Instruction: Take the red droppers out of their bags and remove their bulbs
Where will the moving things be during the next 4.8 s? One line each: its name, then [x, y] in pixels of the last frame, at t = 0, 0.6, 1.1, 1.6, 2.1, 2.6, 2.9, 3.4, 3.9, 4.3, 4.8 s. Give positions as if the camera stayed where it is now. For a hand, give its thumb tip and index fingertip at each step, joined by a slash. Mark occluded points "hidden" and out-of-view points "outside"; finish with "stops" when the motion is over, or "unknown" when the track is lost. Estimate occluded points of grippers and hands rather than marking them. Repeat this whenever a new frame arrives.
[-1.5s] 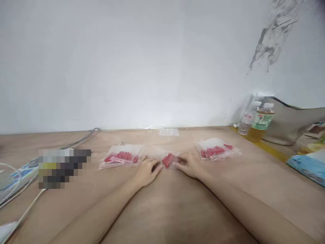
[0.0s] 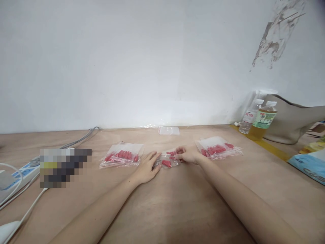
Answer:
bunch of red-bulb droppers: [174, 153] [175, 156] [197, 142] [185, 153] [186, 153] stops
pair of red-bulb droppers: [166, 163] [168, 163] [165, 162] [164, 161] [164, 162] [165, 166] [165, 166] [166, 164] [167, 164] [170, 164] [186, 148]
right hand: [173, 158]/[174, 156] [178, 156]/[178, 154] [199, 143]/[198, 141] [187, 157]/[183, 155] [191, 152]/[189, 153] [175, 166]/[173, 166] [173, 168]/[172, 169] [170, 170]/[169, 168] [169, 170]/[171, 167] [173, 170]/[174, 167] [189, 147]/[189, 145]

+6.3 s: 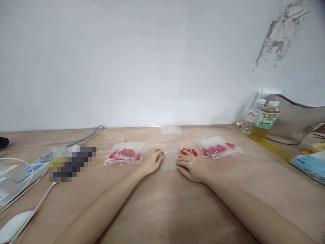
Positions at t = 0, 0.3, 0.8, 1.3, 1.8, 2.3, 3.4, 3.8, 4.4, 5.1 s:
clear zip bag: [170, 160] [169, 154] [127, 148] stops
clear zip bag: hidden hidden hidden [129, 153] [160, 152] [161, 155] stops
left hand: [163, 156]/[164, 152] [162, 157]/[159, 156] [122, 143]/[118, 138] [136, 154]/[138, 155] [171, 162]/[173, 163] [166, 164]/[167, 166] [168, 165]/[169, 167] [169, 167]/[169, 168] [169, 164]/[168, 167] [167, 164]/[169, 168]
right hand: [179, 167]/[175, 167] [180, 165]/[176, 163] [180, 164]/[177, 162] [180, 164]/[178, 163] [179, 165]/[176, 162] [176, 163]/[173, 163] [175, 164]/[172, 167] [174, 164]/[173, 166] [171, 163]/[172, 165] [170, 164]/[170, 167]

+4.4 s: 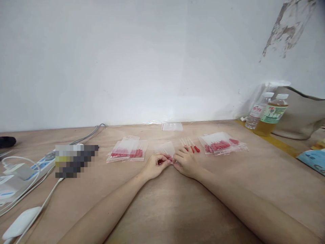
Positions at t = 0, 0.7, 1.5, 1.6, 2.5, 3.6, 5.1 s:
clear zip bag: [165, 152] [164, 152] [167, 164] [167, 166] [167, 166] [167, 161] [165, 159]
bunch of red-bulb droppers: [165, 159] [166, 158] [169, 166] [170, 167] [169, 167] [182, 156] [190, 147]
left hand: [171, 161]/[170, 164] [169, 161]/[171, 165] [166, 171]/[170, 159] [165, 174]/[169, 160] [165, 172]/[167, 160] [162, 165]/[163, 162] [161, 164]/[162, 161]
right hand: [173, 160]/[175, 162] [172, 161]/[172, 164] [179, 162]/[178, 163] [178, 160]/[177, 162] [174, 176]/[174, 164] [188, 155]/[185, 152] [193, 136]/[189, 133]

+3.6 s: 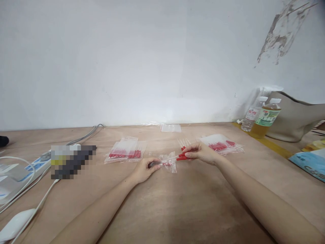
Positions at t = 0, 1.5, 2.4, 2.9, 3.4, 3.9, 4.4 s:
bunch of red-bulb droppers: [180, 157] [188, 148] stops
red-bulb dropper: [167, 163] [166, 160] [166, 159] [168, 163] [192, 135] [195, 143] [197, 145]
left hand: [161, 166]/[161, 163] [159, 165]/[160, 162] [160, 166]/[161, 160] [159, 167]/[165, 159] [162, 170]/[164, 157] [163, 178]/[167, 164] [162, 172]/[165, 160]
right hand: [186, 156]/[184, 153] [191, 138]/[187, 135] [192, 143]/[191, 144] [172, 165]/[171, 165] [195, 138]/[196, 136] [191, 144]/[188, 146] [172, 171]/[170, 159]

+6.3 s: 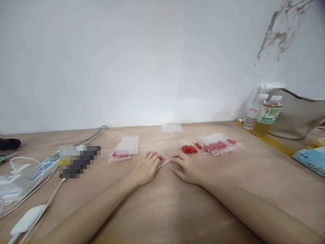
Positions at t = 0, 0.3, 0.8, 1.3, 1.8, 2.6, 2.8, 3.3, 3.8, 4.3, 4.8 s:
clear zip bag: [157, 159] [160, 158] [160, 159] [160, 159] [160, 158] [163, 168] [163, 168] [163, 166] [163, 168] [163, 166] [156, 159]
bunch of red-bulb droppers: [160, 159] [163, 160] [161, 161] [162, 162] [163, 163] [164, 168] [164, 168] [162, 167] [162, 166] [168, 161] [184, 139]
pair of red-bulb droppers: hidden hidden hidden hidden hidden hidden hidden hidden hidden [162, 168] [156, 160]
left hand: [159, 165]/[160, 167] [163, 166]/[164, 169] [164, 166]/[166, 168] [166, 168]/[167, 170] [165, 166]/[166, 169] [162, 173]/[166, 161] [162, 178]/[164, 162] [160, 174]/[160, 160] [160, 171]/[161, 163] [157, 169]/[158, 163] [151, 162]/[151, 157]
right hand: [174, 170]/[169, 161] [172, 165]/[166, 167] [172, 166]/[169, 166] [171, 167]/[170, 169] [170, 166]/[168, 169] [174, 162]/[172, 163] [175, 164]/[169, 161] [168, 175]/[163, 164] [165, 171]/[162, 166] [170, 167]/[169, 161] [186, 141]/[187, 139]

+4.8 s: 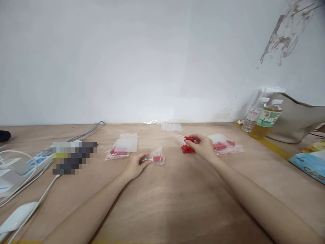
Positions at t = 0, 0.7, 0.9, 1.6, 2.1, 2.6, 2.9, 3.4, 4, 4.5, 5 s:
clear zip bag: [155, 157] [155, 157] [155, 158] [161, 164] [160, 158] [160, 158] [160, 159] [160, 159] [155, 161] [126, 140] [127, 141]
bunch of red-bulb droppers: [186, 138] [179, 145] [176, 145] stops
pair of red-bulb droppers: [156, 159] [156, 159] [156, 159] [162, 165] [170, 153] [182, 148] [181, 145] stops
left hand: [151, 161]/[150, 155] [151, 161]/[151, 157] [152, 162]/[151, 156] [154, 166]/[159, 157] [154, 167]/[157, 154] unknown
right hand: [187, 141]/[188, 138] [177, 152]/[174, 149] [173, 154]/[172, 152] [164, 171]/[163, 168] [173, 150]/[173, 149] [184, 142]/[178, 138] [181, 147]/[176, 150] [165, 169]/[161, 162] [167, 169]/[162, 165] [170, 164]/[167, 162] [170, 164]/[168, 163]

